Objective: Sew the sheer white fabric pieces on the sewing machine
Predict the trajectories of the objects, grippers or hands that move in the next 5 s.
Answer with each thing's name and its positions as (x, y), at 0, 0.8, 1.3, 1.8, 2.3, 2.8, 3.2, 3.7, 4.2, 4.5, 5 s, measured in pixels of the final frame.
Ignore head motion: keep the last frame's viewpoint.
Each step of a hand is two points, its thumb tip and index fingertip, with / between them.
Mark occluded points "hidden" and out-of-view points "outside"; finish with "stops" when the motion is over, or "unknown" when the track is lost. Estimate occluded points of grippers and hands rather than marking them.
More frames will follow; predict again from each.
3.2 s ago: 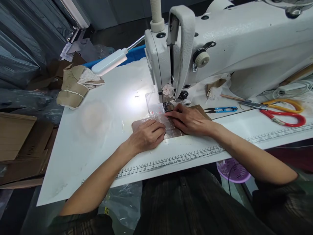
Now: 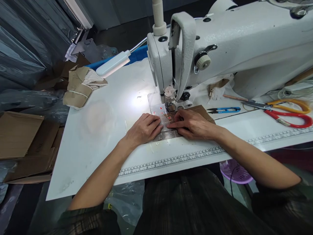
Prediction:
sheer white fabric piece: (160, 120) (160, 121) (160, 113) (159, 112) (159, 111) (159, 111) (159, 110) (159, 110) (159, 108) stops
left hand: (161, 128)/(162, 125) (164, 129)/(163, 120) (165, 122)/(166, 115) (165, 120)/(166, 111) (165, 119)/(168, 111) (164, 120)/(167, 115) (163, 118)/(166, 116) (165, 121)/(166, 119) (165, 118)/(166, 114) (166, 116)/(165, 111) (165, 118)/(165, 117)
right hand: (178, 129)/(167, 128) (177, 130)/(167, 129) (177, 127)/(167, 125) (176, 124)/(167, 123) (176, 124)/(167, 123) (176, 124)/(167, 121) (176, 124)/(167, 121) (176, 124)/(167, 122) (174, 122)/(167, 117) (176, 120)/(169, 112) (179, 117)/(174, 114)

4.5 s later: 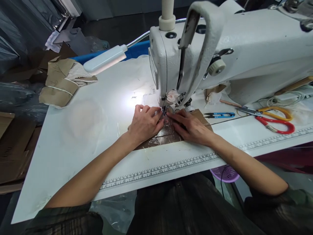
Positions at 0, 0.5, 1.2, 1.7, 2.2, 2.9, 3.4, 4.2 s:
left hand: (163, 120)/(162, 114) (162, 122)/(163, 121) (161, 124)/(163, 124) (162, 123)/(163, 124) (165, 130)/(166, 124) (162, 124)/(166, 124) (161, 125)/(165, 125) (162, 128)/(164, 118)
right hand: (174, 124)/(166, 116) (177, 122)/(172, 118) (174, 128)/(165, 124) (174, 128)/(165, 125) (179, 114)/(172, 115) (175, 122)/(166, 118) (175, 124)/(166, 120) (174, 122)/(167, 116)

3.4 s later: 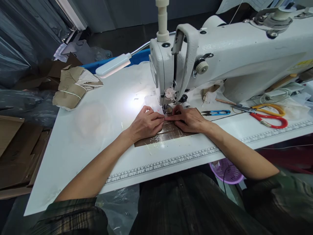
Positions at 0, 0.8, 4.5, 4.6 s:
left hand: (162, 123)/(165, 123) (162, 125)/(164, 116) (148, 128)/(147, 122) (149, 127)/(148, 124)

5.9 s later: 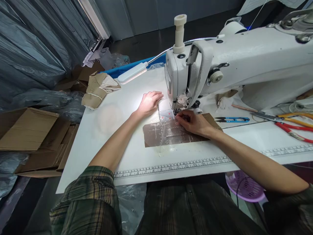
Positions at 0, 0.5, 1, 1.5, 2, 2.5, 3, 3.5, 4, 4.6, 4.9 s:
sheer white fabric piece: (165, 127) (166, 130) (167, 130) (170, 129) (171, 128) (171, 127) (169, 124) (169, 122) (168, 117) stops
left hand: (158, 99)/(162, 101) (152, 116)/(160, 118) (170, 128)/(171, 121) (175, 133)/(175, 134) (174, 133)/(175, 135) (173, 133)/(174, 133) (171, 125)/(172, 125) (174, 130)/(174, 122) (173, 123)/(175, 116) stops
right hand: (177, 119)/(177, 122) (178, 129)/(181, 124) (178, 129)/(178, 128) (185, 125)/(178, 123) (183, 129)/(175, 126) (187, 127)/(178, 125) (183, 135)/(177, 133) (184, 135)/(176, 131) (184, 131)/(175, 126) stops

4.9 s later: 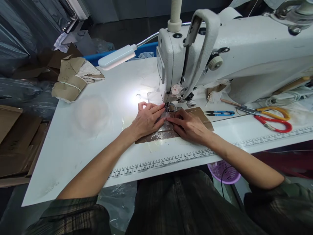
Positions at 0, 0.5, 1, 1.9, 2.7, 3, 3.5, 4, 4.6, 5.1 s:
sheer white fabric piece: (159, 111) (160, 116) (160, 117) (159, 112) (159, 108) (159, 106) (158, 104) (158, 103) (156, 96) (154, 91)
left hand: (165, 119)/(168, 112) (164, 126)/(166, 127) (163, 127)/(166, 127) (164, 127)/(166, 125) (165, 124)/(166, 117) (166, 123)/(165, 114) (167, 122)/(165, 111) (166, 123)/(165, 107) unknown
right hand: (174, 125)/(167, 120) (175, 125)/(166, 120) (175, 125)/(166, 121) (174, 124)/(167, 119) (174, 121)/(168, 118) (175, 120)/(169, 117) (178, 108)/(179, 110) (183, 109)/(182, 106) (184, 111)/(183, 107) (183, 114)/(181, 114)

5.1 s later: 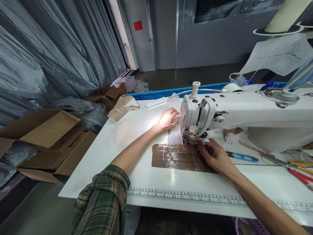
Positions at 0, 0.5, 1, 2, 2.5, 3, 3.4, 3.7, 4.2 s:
sheer white fabric piece: hidden hidden hidden (146, 149) (166, 148) (158, 136) (158, 135) (159, 135) (160, 137)
left hand: (178, 121)/(177, 122) (157, 135)/(160, 129) (128, 137)/(128, 138) (156, 148)/(152, 140) (169, 135)/(163, 130) (161, 126)/(154, 122) (162, 127)/(155, 121) (162, 126)/(155, 121) (164, 129)/(157, 123)
right hand: (200, 148)/(197, 147) (198, 152)/(192, 149) (196, 154)/(191, 151) (194, 155)/(189, 153) (169, 150)/(170, 138) (164, 130)/(163, 132) stops

